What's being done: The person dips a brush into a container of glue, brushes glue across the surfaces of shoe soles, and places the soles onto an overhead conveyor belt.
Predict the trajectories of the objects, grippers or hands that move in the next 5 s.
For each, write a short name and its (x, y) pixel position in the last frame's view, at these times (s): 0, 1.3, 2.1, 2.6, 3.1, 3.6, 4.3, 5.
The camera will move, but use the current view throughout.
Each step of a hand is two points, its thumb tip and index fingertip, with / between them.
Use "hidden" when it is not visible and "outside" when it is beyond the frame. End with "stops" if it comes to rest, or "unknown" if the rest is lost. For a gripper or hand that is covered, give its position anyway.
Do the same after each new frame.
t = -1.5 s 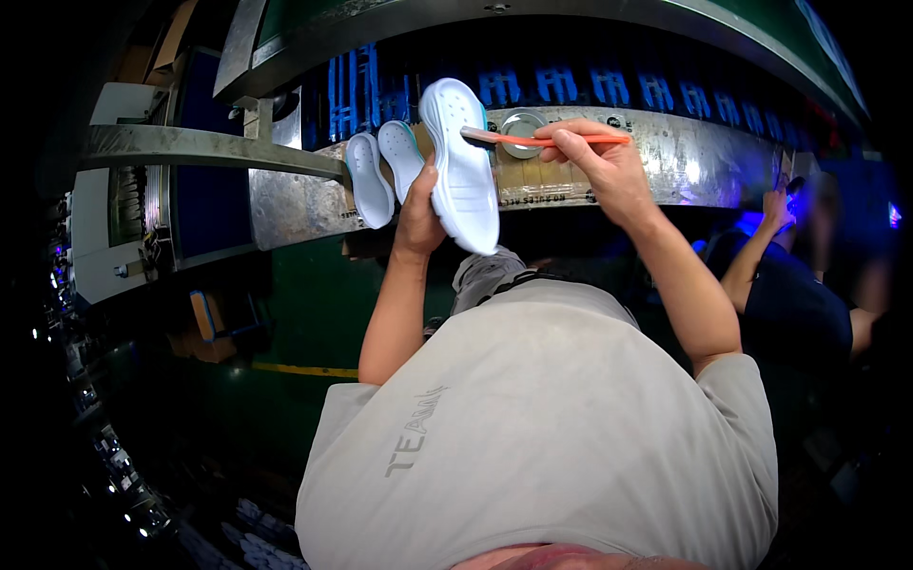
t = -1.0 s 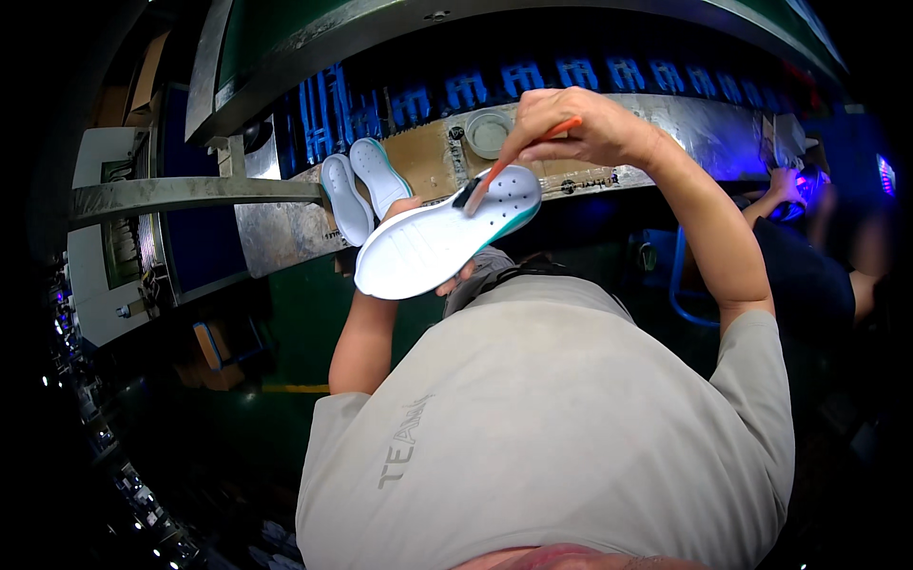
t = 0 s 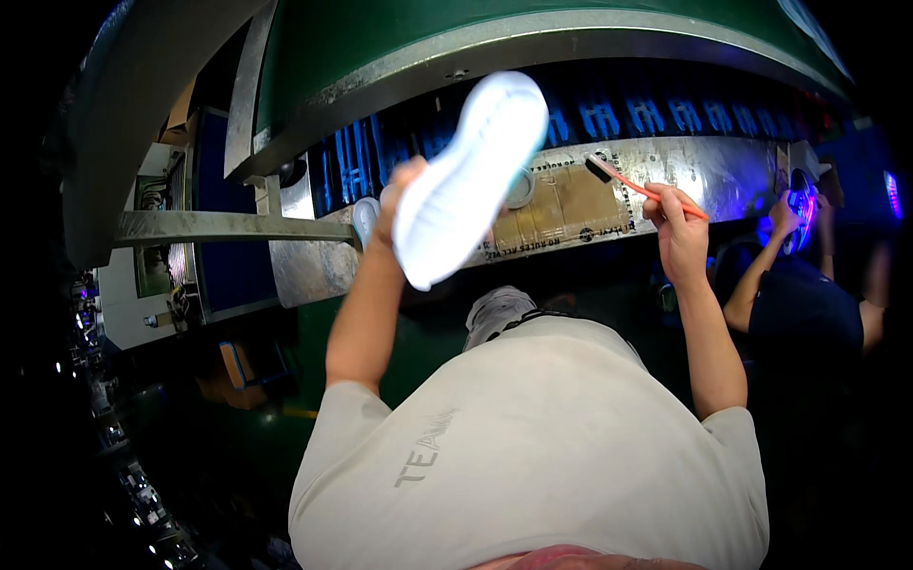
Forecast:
orange-handled glue brush: (646, 191) (525, 180) (489, 197) (508, 246) (517, 207) (506, 215) (535, 188) (569, 219)
white and teal shoe sole: hidden (433, 239) (413, 218) (398, 201) (449, 231) (466, 276) (445, 245) hidden
left hand: (412, 154)/(488, 152) (421, 248)/(437, 238) (421, 262)/(446, 202) (429, 247)/(419, 189) (407, 225)/(467, 210) (428, 243)/(485, 267) (401, 241)/(457, 232) (387, 48)/(412, 40)
right hand: (667, 192)/(650, 185) (523, 178)/(527, 177) (498, 201)/(489, 192) (509, 236)/(500, 248) (523, 209)/(514, 205) (512, 228)/(501, 222) (550, 180)/(540, 186) (583, 218)/(570, 214)

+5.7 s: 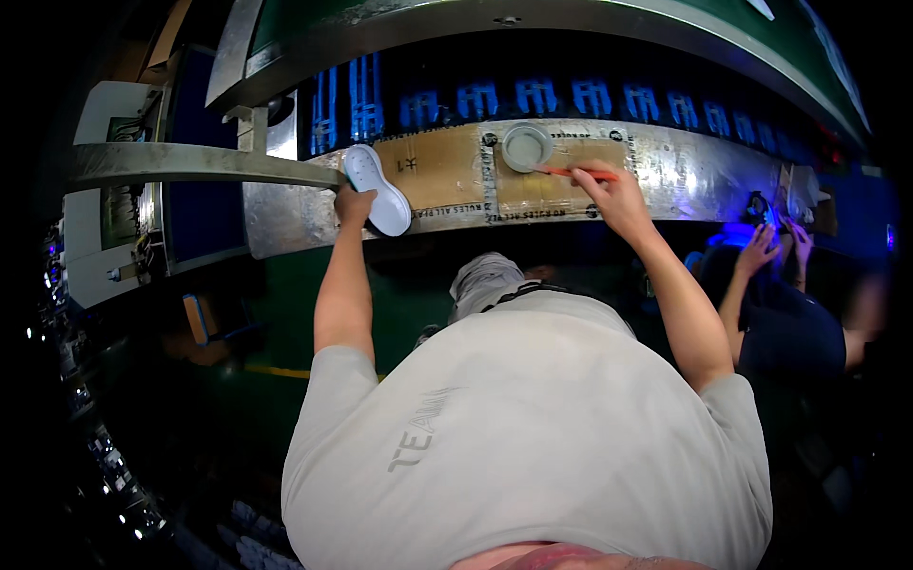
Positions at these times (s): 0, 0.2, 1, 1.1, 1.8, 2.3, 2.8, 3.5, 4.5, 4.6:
orange-handled glue brush: (573, 172) (560, 154) (549, 171) (540, 175) (529, 198) (539, 228) (517, 191) (625, 179) (627, 142) (626, 146)
white and teal shoe sole: (377, 190) (393, 184) (455, 234) (464, 246) (454, 194) (409, 165) (443, 167) (495, 159) hidden hidden
left hand: (371, 192)/(359, 188) (379, 190)/(380, 181) (420, 208)/(476, 212) (431, 213)/(489, 225) (424, 191)/(452, 153) (399, 176)/(391, 120) (422, 191)/(417, 131) (430, 148)/(491, 136) outside outside
right hand: (576, 173)/(574, 171) (560, 152)/(561, 150) (558, 172)/(545, 162) (546, 182)/(534, 175) (538, 199)/(530, 196) (541, 222)/(536, 230) (528, 170)/(506, 196) (632, 184)/(619, 172) (613, 161)/(621, 147) (611, 159)/(618, 148)

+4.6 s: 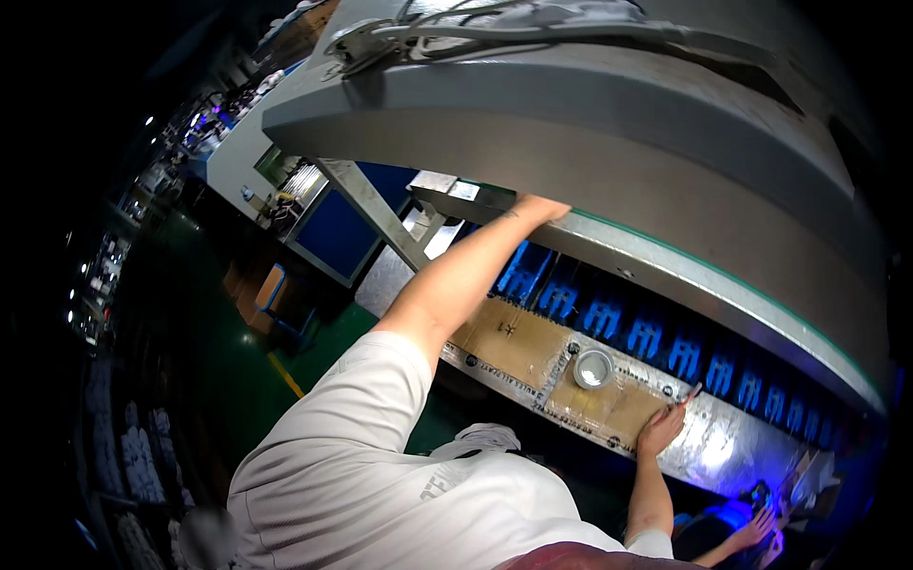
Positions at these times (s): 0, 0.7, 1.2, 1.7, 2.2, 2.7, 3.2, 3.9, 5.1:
left hand: (563, 178)/(559, 169) (582, 212)/(583, 207) (257, 71)/(273, 52) (327, 49)/(327, 68) (320, 51)/(317, 73) (325, 47)/(326, 74) (323, 50)/(324, 72) (317, 41)/(305, 47) (315, 43)/(306, 51)
right hand: (662, 410)/(673, 403) (665, 412)/(674, 406) (663, 413)/(673, 404) (650, 430)/(662, 413) (658, 417)/(663, 412) (652, 423)/(657, 417) stops

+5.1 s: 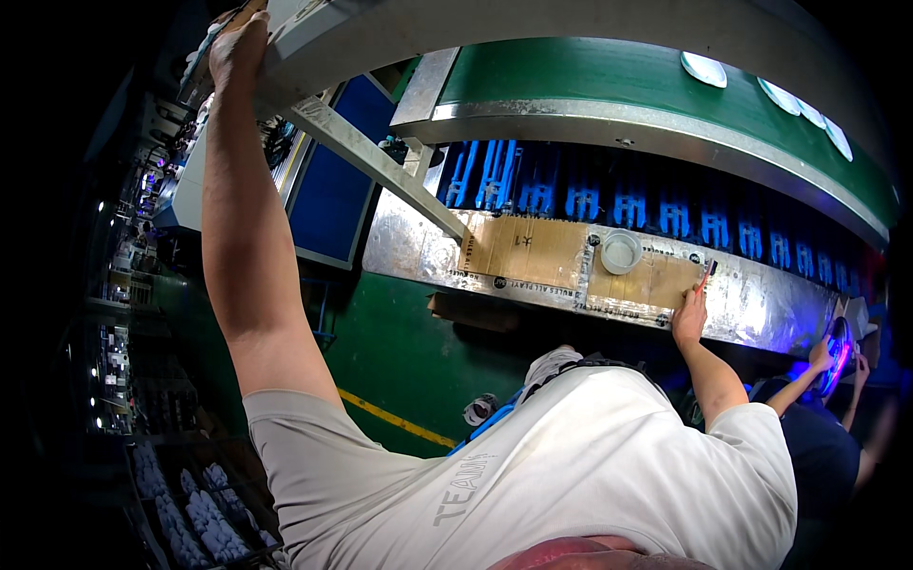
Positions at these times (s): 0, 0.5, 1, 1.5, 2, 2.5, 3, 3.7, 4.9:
left hand: (256, 22)/(247, 36) (261, 22)/(244, 38) (260, 20)/(243, 37) (262, 21)/(249, 35) (265, 21)/(252, 34) (260, 22)/(250, 33) (255, 24)/(246, 36) (254, 25)/(246, 39) outside

